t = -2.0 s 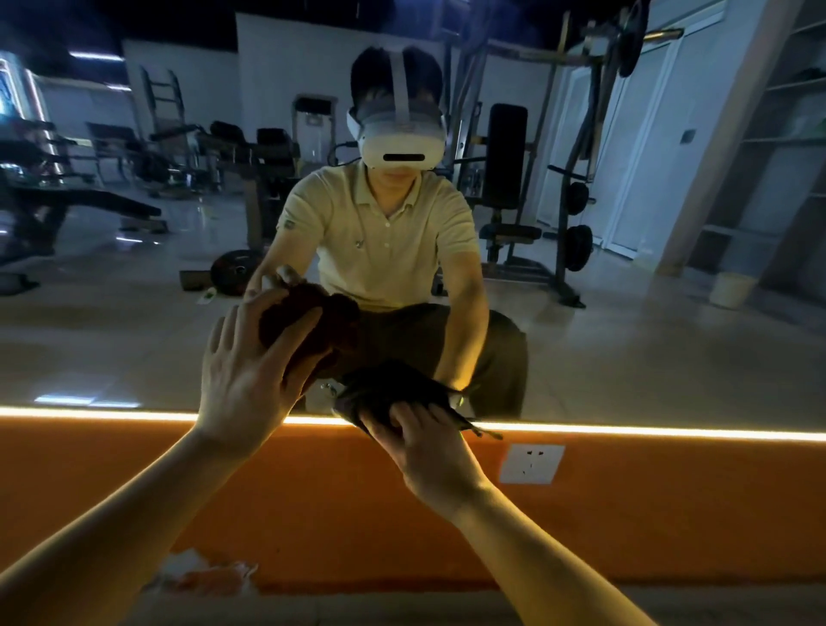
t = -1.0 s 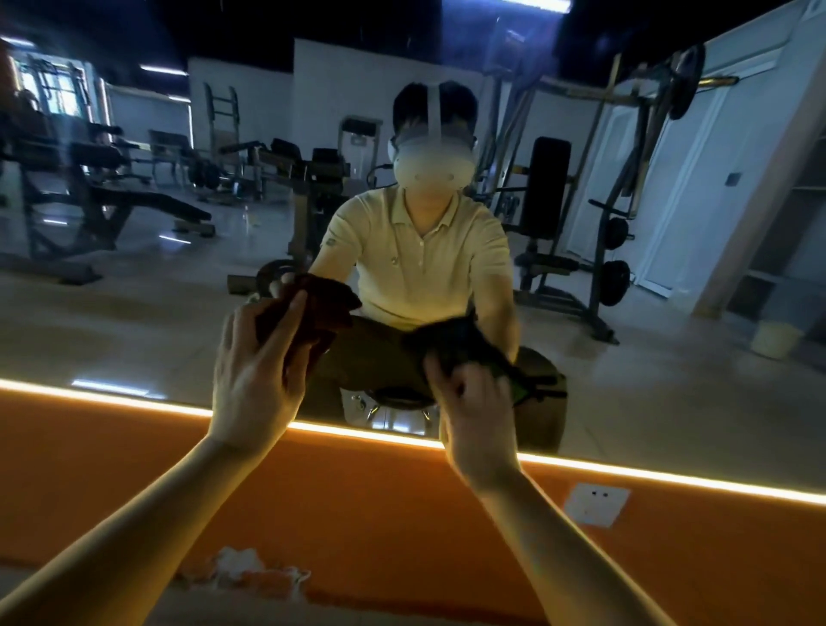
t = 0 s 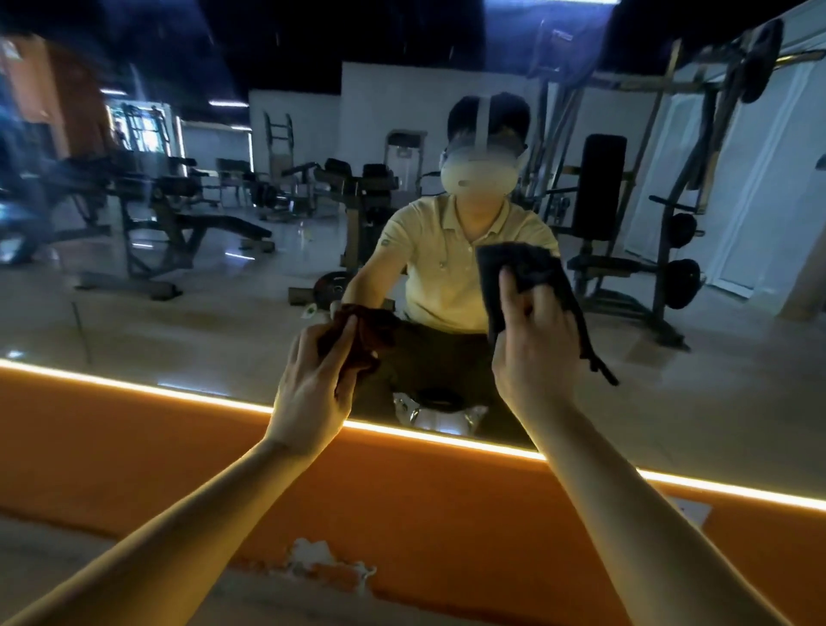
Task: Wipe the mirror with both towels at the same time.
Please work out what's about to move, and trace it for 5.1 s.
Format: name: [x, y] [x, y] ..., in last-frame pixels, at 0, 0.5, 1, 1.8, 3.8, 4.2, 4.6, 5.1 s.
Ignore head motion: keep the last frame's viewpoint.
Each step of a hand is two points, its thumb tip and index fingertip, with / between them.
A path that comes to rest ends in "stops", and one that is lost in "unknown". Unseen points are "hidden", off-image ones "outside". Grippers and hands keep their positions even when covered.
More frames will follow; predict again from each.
dark red towel: [357, 337] [275, 329] [245, 335] [211, 318] hidden [163, 298] [106, 290] [115, 293]
dark gray towel: [523, 281] [413, 364] [343, 401] [355, 269] hidden [313, 339] [246, 306] [201, 341]
left hand: [351, 371]/[350, 320] [261, 365]/[253, 318] [238, 372]/[227, 315] [207, 352]/[192, 297] unknown
right hand: [505, 327]/[509, 272] [398, 388]/[380, 365] [335, 410]/[328, 418] [341, 308]/[338, 260] unknown

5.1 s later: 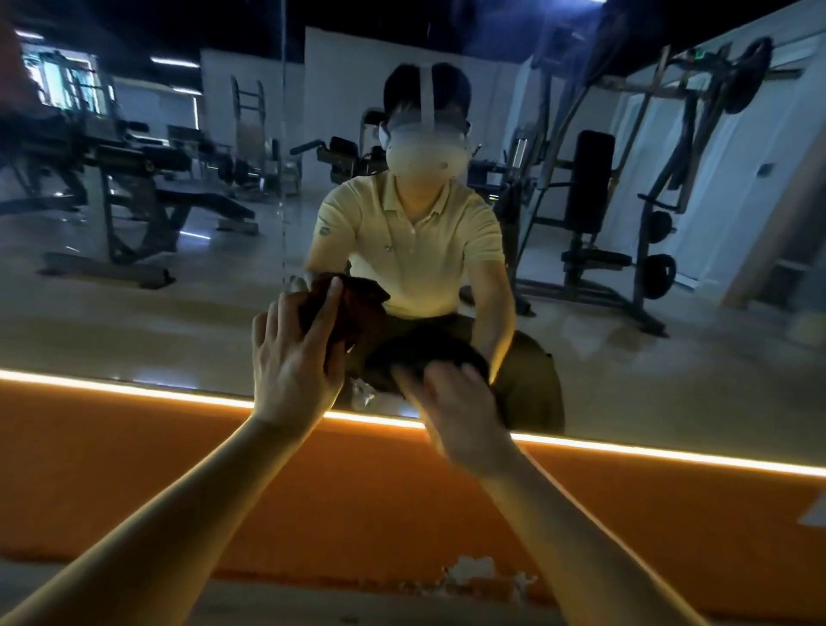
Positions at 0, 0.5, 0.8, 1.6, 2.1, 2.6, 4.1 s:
dark red towel: [345, 310] [344, 309] [306, 294] [240, 298] [212, 268] [166, 256] [150, 259]
dark gray towel: [432, 361] [403, 389] [475, 266] [334, 384] [303, 349] [279, 291] [309, 308]
left hand: [336, 329]/[329, 279] [334, 329]/[331, 278] [297, 325]/[293, 266] [231, 320]/[223, 266] [209, 293]/[194, 238] [165, 282]/[143, 227] [144, 287]/[129, 229]
right hand: [420, 396]/[400, 362] [404, 432]/[371, 407] [454, 306]/[461, 250] [340, 426]/[301, 396] [292, 398]/[259, 356] [268, 340]/[250, 297] [289, 325]/[302, 295]

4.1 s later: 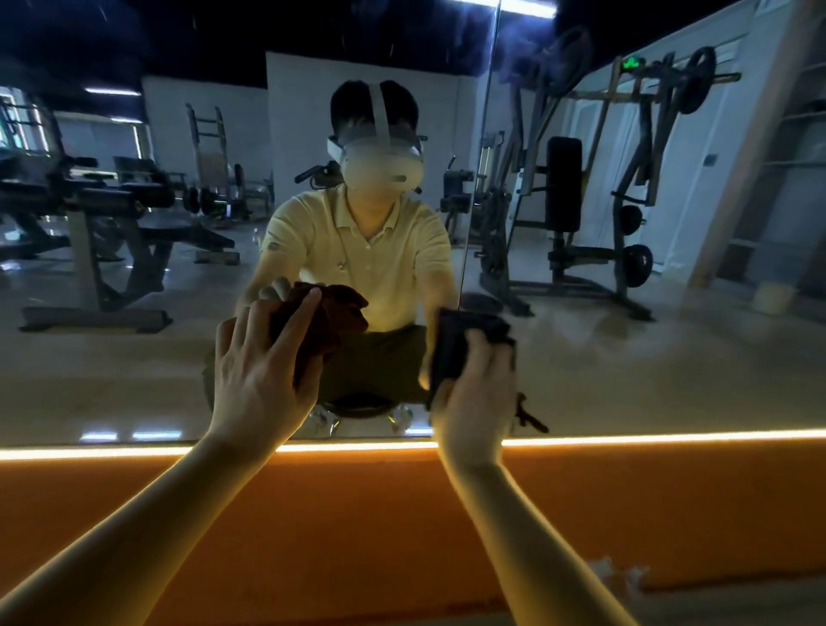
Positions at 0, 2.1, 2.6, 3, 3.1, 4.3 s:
dark red towel: [323, 318] hidden hidden [27, 357] [21, 358] outside
dark gray towel: [471, 346] [367, 287] [193, 417] [234, 314] [247, 282] [227, 334]
right hand: [449, 365]/[465, 335] [348, 313]/[367, 281] [176, 457]/[157, 436] unknown

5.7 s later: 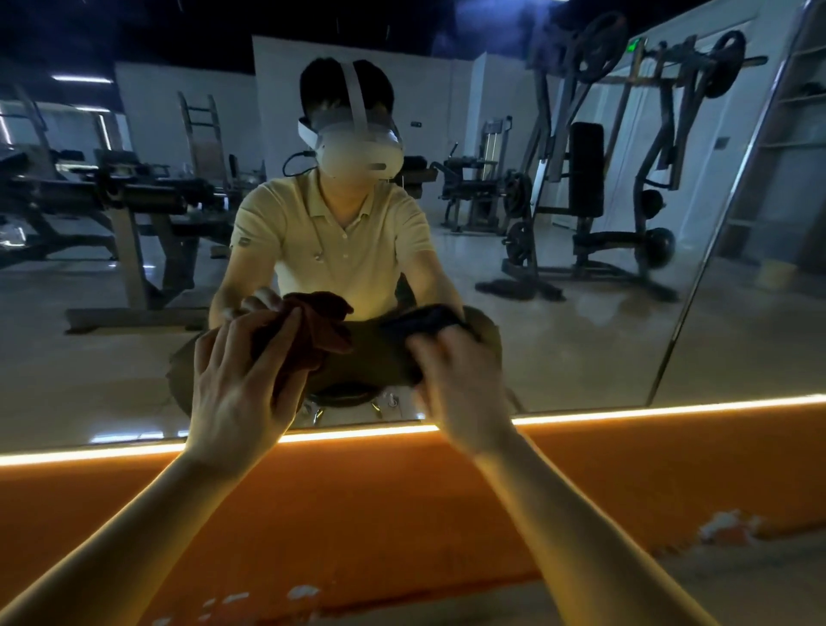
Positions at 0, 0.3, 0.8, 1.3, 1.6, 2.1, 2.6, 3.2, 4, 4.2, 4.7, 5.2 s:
dark red towel: [310, 329] [311, 329] [307, 338] [308, 340] [306, 344] [119, 285] [119, 299] [36, 298] outside outside outside outside
dark gray towel: [429, 330] [522, 313] [561, 329] [377, 390] [542, 368] [289, 388] [258, 320] [254, 297] [130, 379] [141, 380] [58, 407] [210, 295]
left hand: [296, 372]/[290, 319] [305, 358]/[291, 310] [300, 370]/[288, 316] [296, 370]/[288, 316] [292, 376]/[285, 320] [112, 325]/[77, 261] [121, 331]/[97, 274] [21, 337]/outside outside outside outside outside
right hand: [407, 380]/[405, 343] [502, 332]/[536, 293] [539, 354]/[585, 313] [380, 432]/[365, 374] [510, 394]/[568, 357] [292, 438]/[280, 371] [255, 372]/[236, 313] [249, 349]/[233, 282] [134, 425]/[74, 384] [155, 430]/[98, 387] [48, 454]/outside [200, 327]/[215, 266]

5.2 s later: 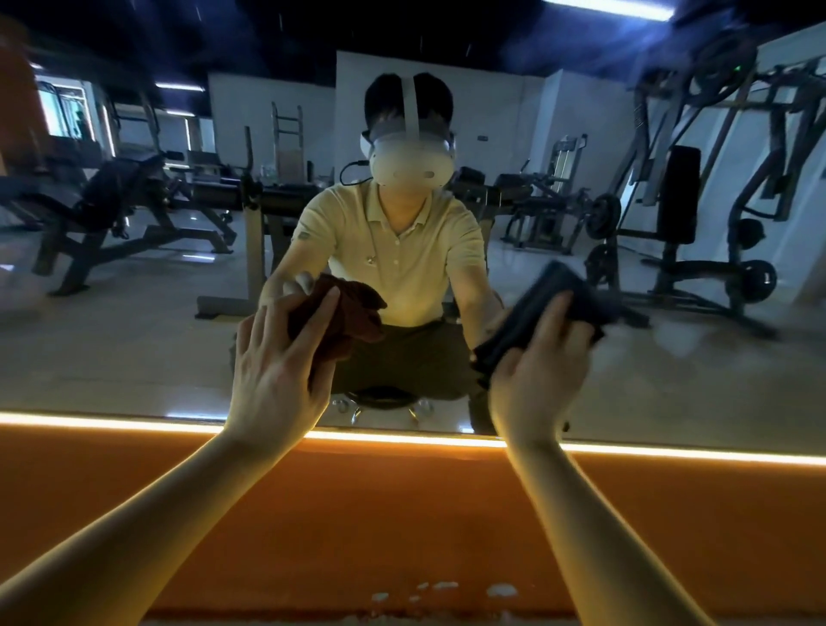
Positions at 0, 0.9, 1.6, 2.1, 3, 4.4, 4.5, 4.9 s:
dark red towel: [341, 315] [311, 321] [295, 312] [192, 308] [156, 310] [40, 322] [39, 318] [55, 321]
dark gray towel: [545, 314] [358, 364] [454, 343] [406, 358] [411, 283] [254, 267] [225, 275] [253, 325]
left hand: [335, 347]/[327, 290] [307, 347]/[295, 293] [289, 343]/[279, 288] [191, 331]/[167, 282] [151, 338]/[134, 283] [37, 348]/[26, 296] [31, 347]/[24, 297] [39, 349]/[37, 300]
right hand: [521, 340]/[563, 289] [335, 397]/[332, 359] [425, 377]/[463, 322] [398, 396]/[398, 338] [390, 318]/[420, 258] [246, 304]/[254, 244] [202, 313]/[213, 263] [241, 359]/[237, 319]

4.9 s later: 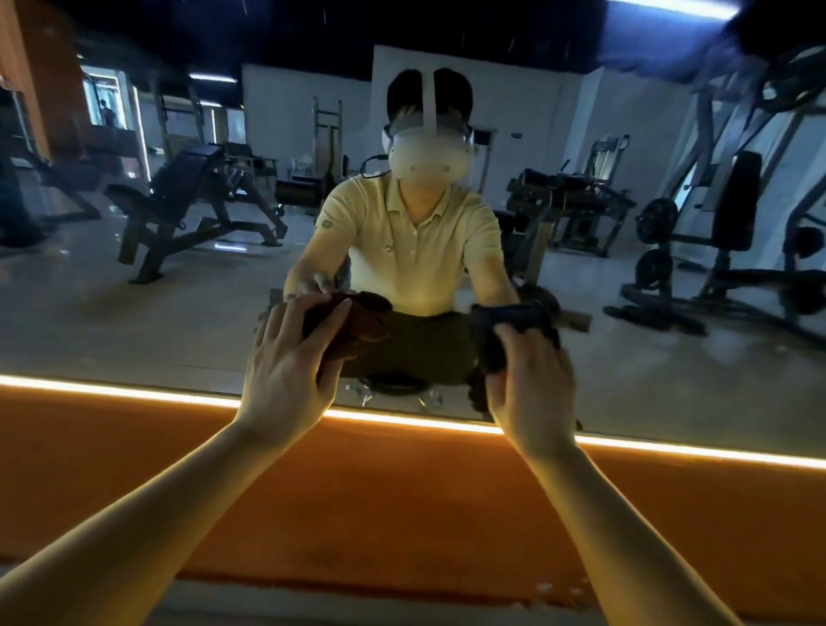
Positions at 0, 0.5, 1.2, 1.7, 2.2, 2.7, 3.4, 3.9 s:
dark red towel: [351, 324] [306, 313] [242, 302] [207, 288] [146, 288] [146, 288] [86, 270] [49, 284]
dark gray towel: [514, 333] [410, 359] [357, 371] [309, 386] [299, 257] [344, 273] [270, 338] [142, 354]
left hand: [338, 349]/[339, 305] [295, 333]/[294, 290] [228, 324]/[222, 281] [195, 317]/[188, 273] [134, 314]/[118, 270] [138, 313]/[121, 268] [59, 308]/[49, 265] [36, 305]/[31, 263]
right hand: [495, 363]/[504, 328] [400, 397]/[392, 369] [349, 408]/[339, 388] [311, 441]/[285, 399] [288, 296]/[285, 248] [338, 296]/[341, 265] [258, 341]/[271, 334] [134, 365]/[140, 349]

